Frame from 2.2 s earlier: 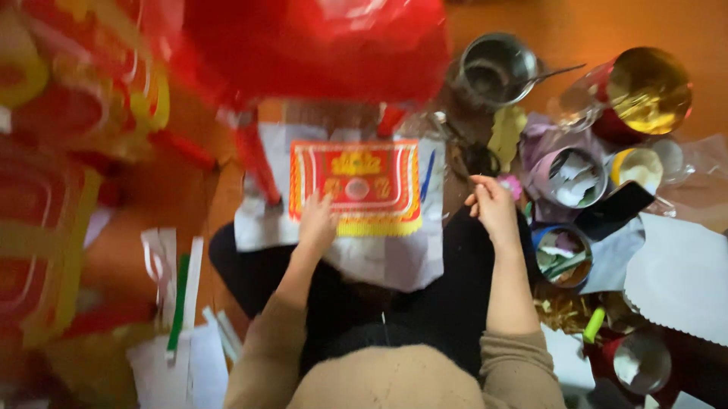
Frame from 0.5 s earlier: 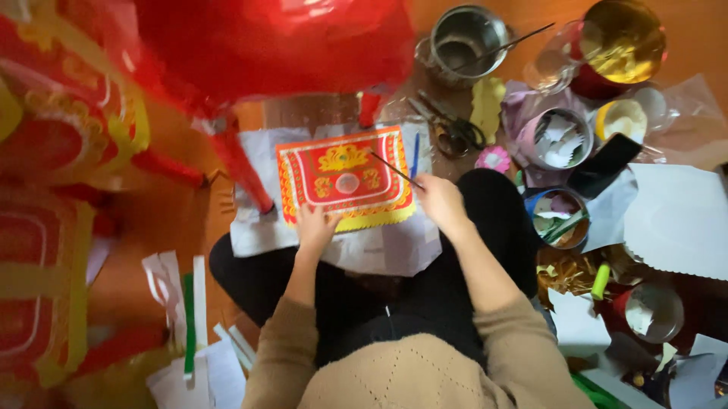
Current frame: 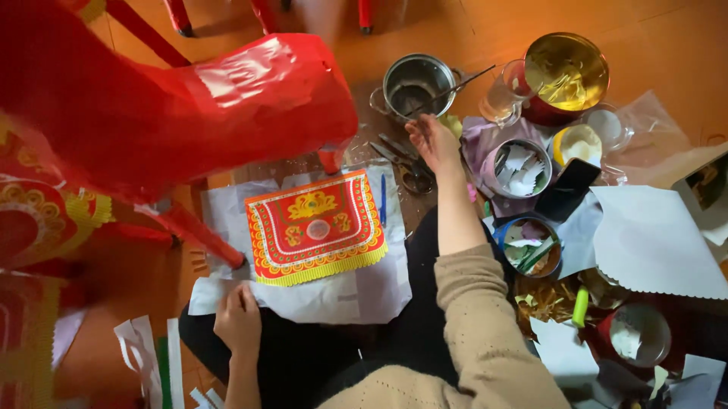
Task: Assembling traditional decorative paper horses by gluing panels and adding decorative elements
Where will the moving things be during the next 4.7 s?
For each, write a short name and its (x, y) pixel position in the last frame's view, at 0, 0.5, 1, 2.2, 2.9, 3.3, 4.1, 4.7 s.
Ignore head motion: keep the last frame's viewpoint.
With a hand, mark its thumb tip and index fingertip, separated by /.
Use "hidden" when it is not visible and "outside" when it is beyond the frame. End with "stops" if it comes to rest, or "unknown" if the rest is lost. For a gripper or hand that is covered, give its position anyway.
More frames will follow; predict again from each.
yellow paper cutout strip: (446, 144) (446, 144) (445, 141) (342, 209) (318, 231) (324, 235) stops
thin dark glue stick: (414, 116) (431, 120) stops
left hand: (242, 288)/(239, 287) (239, 282)/(239, 280) (239, 280)/(242, 278) (318, 272)/(305, 257) (309, 221)/(311, 223) (302, 213)/(303, 199) (314, 228)/(309, 202) (306, 238)/(303, 209)
right hand: (425, 113)/(420, 116) (457, 152)/(455, 158) (456, 156)/(453, 156) (351, 239)/(350, 236) (311, 245)/(315, 237) (314, 242)/(320, 235) (323, 275)/(320, 265) (300, 206)/(315, 211)

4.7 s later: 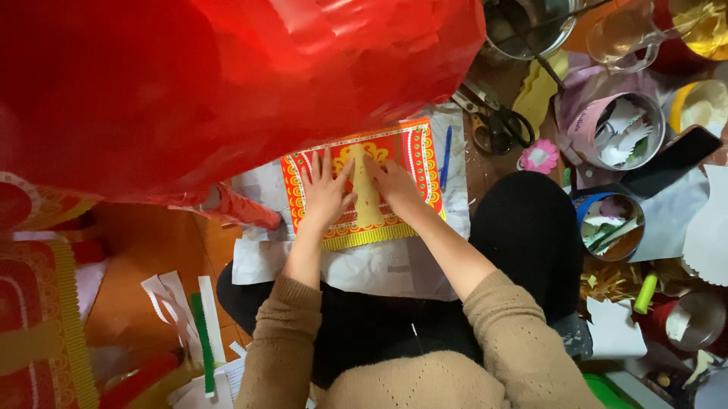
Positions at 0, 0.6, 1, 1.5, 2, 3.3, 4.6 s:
red and gold fringed paper panel: (363, 185) (363, 185) (363, 185) (367, 181) (365, 195) (355, 185) (357, 155)
blue pen: (446, 157) (446, 157) (461, 138) (479, 155) stops
left hand: (355, 197)/(352, 161) (355, 202)/(351, 157) (346, 186)/(335, 154) (348, 179)/(335, 152) (348, 183)/(351, 174) (208, 197)/(200, 208) (430, 16)/outside
right hand: (364, 170)/(375, 172) (369, 181)/(367, 146) (456, 154)/(456, 148) (417, 145)/(429, 124) (422, 195)/(418, 183) (483, 51)/(479, 61) (485, 37)/(482, 46)

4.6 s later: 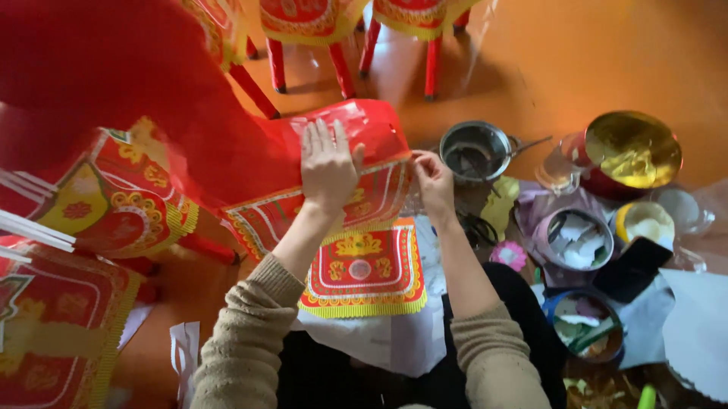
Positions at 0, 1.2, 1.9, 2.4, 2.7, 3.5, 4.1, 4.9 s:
red and gold fringed paper panel: (324, 214) (322, 209) (312, 212) (317, 223) (317, 223) (316, 224) (307, 223) (307, 223)
red paper horse: (267, 153) (267, 153) (267, 153) (267, 153) (267, 163) (272, 167) (268, 171) (268, 171)
left hand: (362, 145)/(337, 123) (356, 148)/(333, 126) (354, 147)/(333, 124) (346, 135)/(332, 96) (210, 218)/(147, 204) (231, 215)/(139, 170) (175, 256)/(141, 241) (219, 340)/(218, 332)
right hand: (412, 161)/(411, 166) (397, 160)/(400, 159) (391, 188)/(395, 160) (422, 241)/(423, 224) (415, 189)/(415, 173) (403, 158)/(409, 155) (444, 174)/(448, 166) (437, 269)/(437, 264)

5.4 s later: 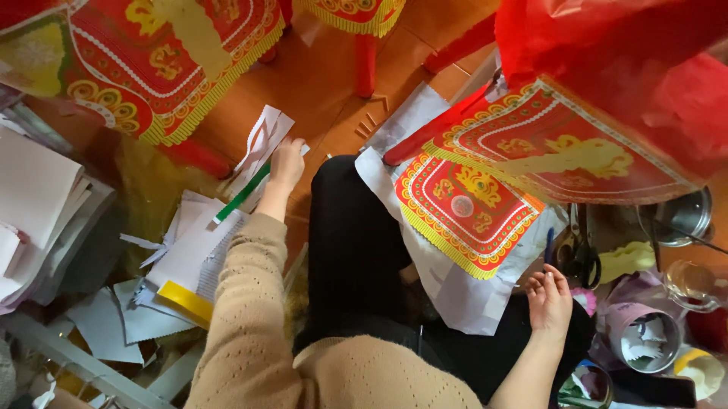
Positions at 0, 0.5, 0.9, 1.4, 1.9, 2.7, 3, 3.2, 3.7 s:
red paper horse: (620, 80) (620, 80) (620, 80) (620, 80) (639, 59) (629, 55) (623, 57) (622, 53) (587, 59)
white paper strip: hidden (276, 121) (358, 183) (489, 222) outside outside outside outside outside
narrow white paper strip: hidden hidden hidden (431, 214) outside outside outside outside (355, 157)
left hand: (294, 153)/(303, 140) (293, 135)/(292, 131) (372, 179)/(378, 171) (471, 182)/(482, 172) unknown
right hand: (548, 272)/(547, 266) (542, 268)/(544, 261) (484, 237)/(488, 229) (546, 214)/(555, 222) unknown

